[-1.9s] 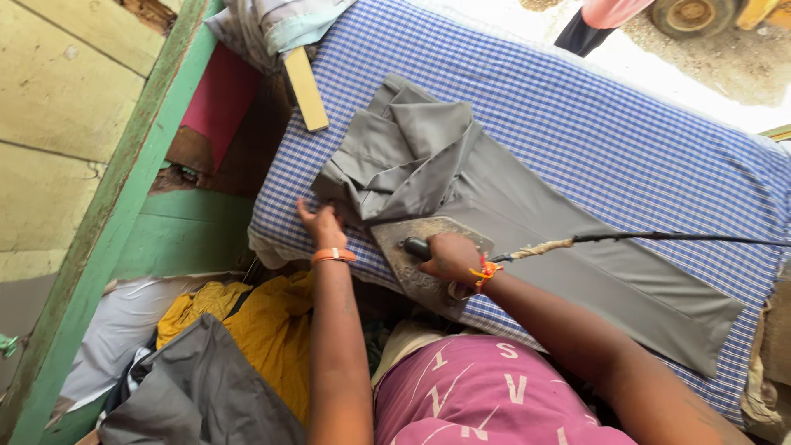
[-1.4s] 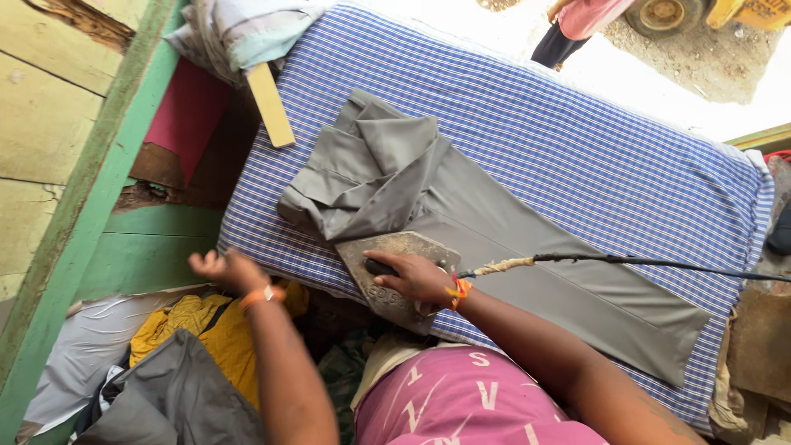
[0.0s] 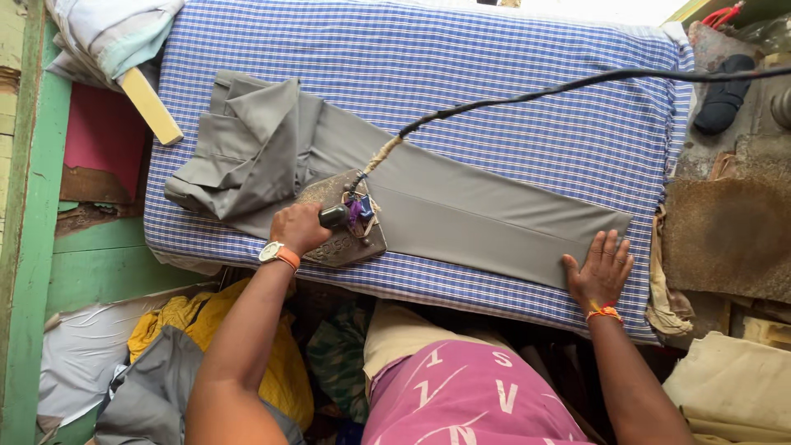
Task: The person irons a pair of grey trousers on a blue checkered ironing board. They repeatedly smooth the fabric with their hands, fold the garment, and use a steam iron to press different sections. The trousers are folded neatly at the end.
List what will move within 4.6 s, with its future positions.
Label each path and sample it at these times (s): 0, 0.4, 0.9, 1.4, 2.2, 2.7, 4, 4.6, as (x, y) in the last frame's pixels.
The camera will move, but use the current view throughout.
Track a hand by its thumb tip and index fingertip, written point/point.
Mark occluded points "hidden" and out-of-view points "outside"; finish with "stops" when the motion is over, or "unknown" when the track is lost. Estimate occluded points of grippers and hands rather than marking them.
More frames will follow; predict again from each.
heavy metal iron: (341, 220) (399, 235) (436, 239) (438, 241) (515, 245) (557, 254) (596, 238) (466, 199)
left hand: (322, 228)/(320, 216) (389, 243)/(384, 232) (441, 247)/(438, 238) (434, 255)/(429, 239) (511, 257)/(513, 247) (567, 266)/(566, 257) (439, 190)/(433, 157) (359, 141)/(357, 119)
right hand: (563, 249)/(606, 223) (562, 250)/(603, 225) (602, 231)/(621, 239) (606, 237)/(615, 248) (576, 263)/(602, 235) (655, 276)/(665, 264) (590, 232)/(616, 226) (451, 202)/(470, 182)

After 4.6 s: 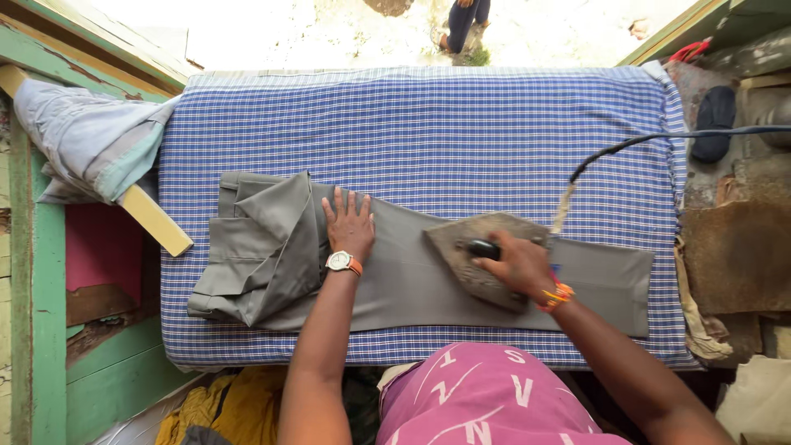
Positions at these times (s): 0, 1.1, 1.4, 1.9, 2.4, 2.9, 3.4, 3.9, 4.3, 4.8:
heavy metal iron: (492, 257) (581, 279) (664, 278) (729, 271) (755, 264) (756, 270) (736, 268) (495, 276) (428, 245) (396, 268)
grey trousers: (402, 266) (402, 266) (402, 266) (411, 274) (353, 252) (341, 247) stops
left hand: (373, 213)/(366, 190) (422, 334)/(402, 319) (519, 332)/(531, 309) (645, 299)/(636, 299) (393, 279)/(388, 282) (479, 263)/(453, 233) (469, 245)/(447, 215) (436, 311)/(420, 279) (420, 337)/(403, 301) (365, 363)/(359, 369)
right hand: (478, 263)/(492, 239) (578, 275)/(573, 242) (673, 262)/(676, 230) (758, 246)/(767, 214) (742, 246)/(785, 236) (736, 256)/(772, 239) (723, 269)/(742, 253) (495, 267)/(486, 241) (413, 221)/(417, 199) (389, 246)/(406, 216)

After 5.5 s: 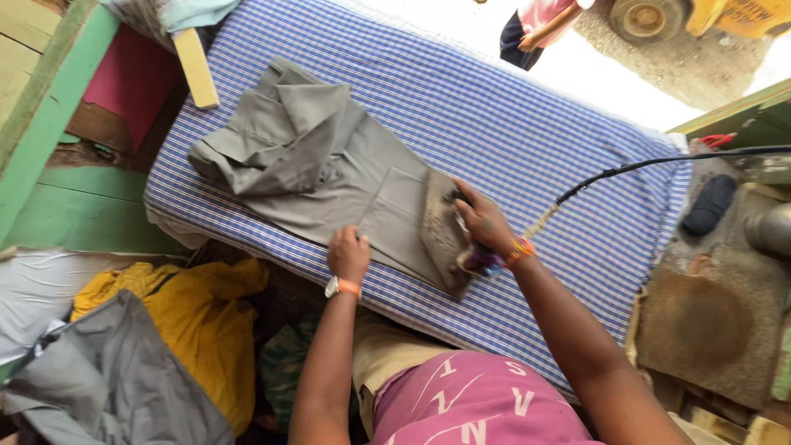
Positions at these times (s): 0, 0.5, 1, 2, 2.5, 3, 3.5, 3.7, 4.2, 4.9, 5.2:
heavy metal iron: (457, 229) (620, 301) (688, 325) (688, 325) (688, 325) (688, 325) (688, 325) (688, 325) (688, 325) (688, 323) (656, 323)
grey trousers: (340, 173) (346, 179) (378, 196) (393, 215) (399, 218) (400, 218) (385, 221) (389, 223) (371, 203) stops
left hand: (366, 236)/(357, 227) (358, 231)/(351, 228) (523, 293)/(531, 266) (346, 176)/(338, 182) (278, 203)/(270, 201) (427, 249)/(423, 238) (422, 275)/(428, 265) (397, 229)/(402, 211) (456, 282)/(466, 264) (568, 370)/(590, 342) (507, 276)/(508, 245)
right hand: (456, 202)/(456, 177) (639, 279)/(646, 251) (616, 276)/(600, 280) (544, 266)/(549, 268) (446, 258)/(451, 256) (519, 285)/(519, 283) (570, 302)/(575, 319) (597, 298)/(601, 308) (462, 258)/(492, 232) (689, 309)/(700, 321) (651, 330)/(663, 308)

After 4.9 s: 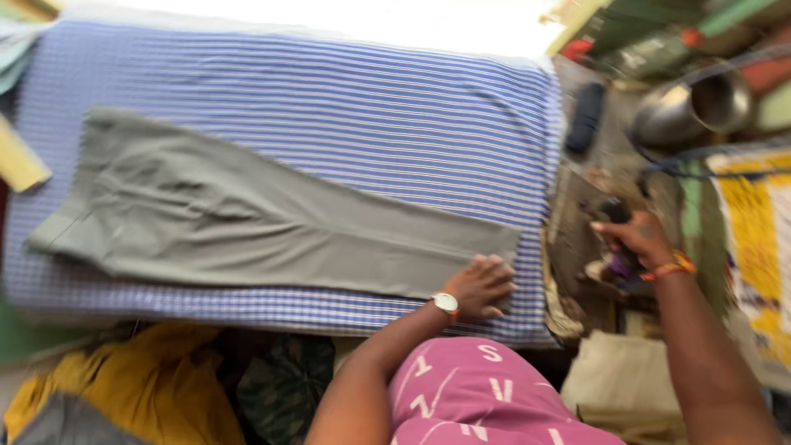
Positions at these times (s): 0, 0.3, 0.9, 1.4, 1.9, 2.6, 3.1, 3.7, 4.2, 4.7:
heavy metal iron: (599, 235) (574, 243) (347, 245) (282, 224) (269, 216) (289, 232) (473, 263) (591, 246) (605, 242) (605, 242)
grey trousers: (272, 222) (272, 222) (272, 222) (272, 222) (272, 222) (272, 222) (272, 222) (272, 222) (272, 222) (242, 210)
left hand: (502, 318)/(515, 284) (417, 250)/(409, 218) (210, 208)/(194, 181) (228, 232)/(211, 191) (255, 299)/(247, 300) (325, 319)/(313, 333) (354, 258)/(349, 238) (375, 260)/(372, 232) (302, 269)/(302, 245) (63, 175)/(97, 176)
right hand: (591, 223)/(606, 231) (567, 253)/(574, 228) (336, 253)/(343, 231) (261, 224)/(273, 211) (252, 214)/(264, 198) (264, 216)/(244, 197) (466, 254)/(457, 228) (605, 225)/(608, 203) (491, 256)/(505, 263) (276, 199)/(283, 197)

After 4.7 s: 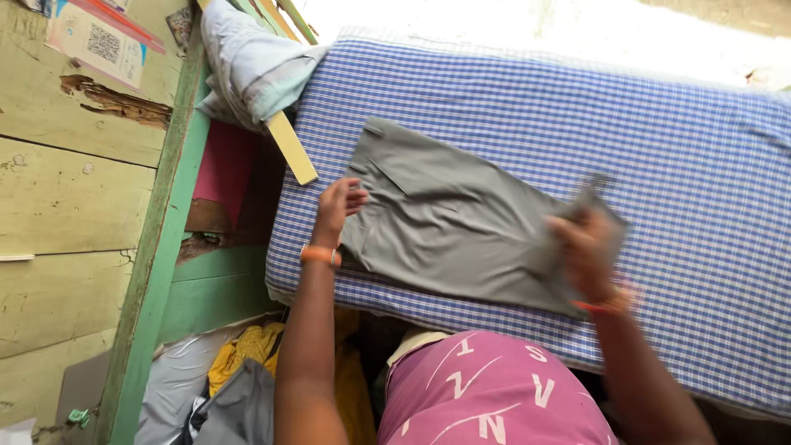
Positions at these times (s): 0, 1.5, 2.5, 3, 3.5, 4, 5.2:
heavy metal iron: outside outside outside outside outside outside (599, 250)
grey trousers: (463, 222) (544, 209) (504, 243) stops
left hand: (345, 176)/(360, 178) (412, 200)/(417, 194) (485, 278)/(482, 247) (602, 315)/(592, 280) (570, 280)/(569, 255) (557, 296)/(540, 248) (607, 321)/(583, 285)
right hand: (555, 222)/(561, 221) (732, 237)/(731, 230) (598, 274)/(615, 244) (543, 251)/(525, 233) (580, 233)/(569, 221) (694, 274)/(715, 237) (602, 241)/(594, 223)

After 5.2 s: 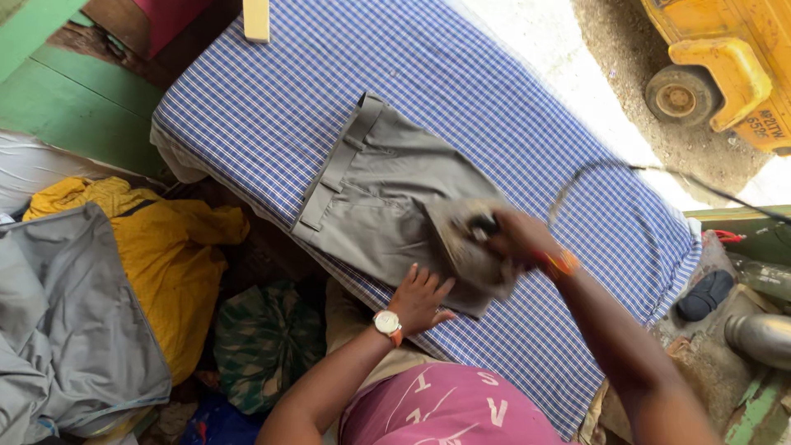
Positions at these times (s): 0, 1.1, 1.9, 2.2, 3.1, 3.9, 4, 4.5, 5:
heavy metal iron: (476, 245) (475, 217) (458, 209) (451, 215) (468, 236) (637, 402) (656, 412) (665, 393) (665, 393)
left hand: (453, 317)/(451, 279) (421, 254)/(415, 216) (433, 340)/(440, 289) (434, 342)/(440, 294) (367, 305)/(365, 303) (445, 198)/(462, 192) (457, 180)/(473, 173) (405, 257)/(411, 222) (410, 261)/(412, 224)
right hand: (483, 243)/(485, 227) (480, 210)/(498, 200) (471, 200)/(479, 188) (459, 208)/(475, 178) (453, 213)/(463, 178) (635, 378)/(653, 361) (650, 388)/(666, 372) (493, 275)/(493, 274) (430, 210)/(433, 193)

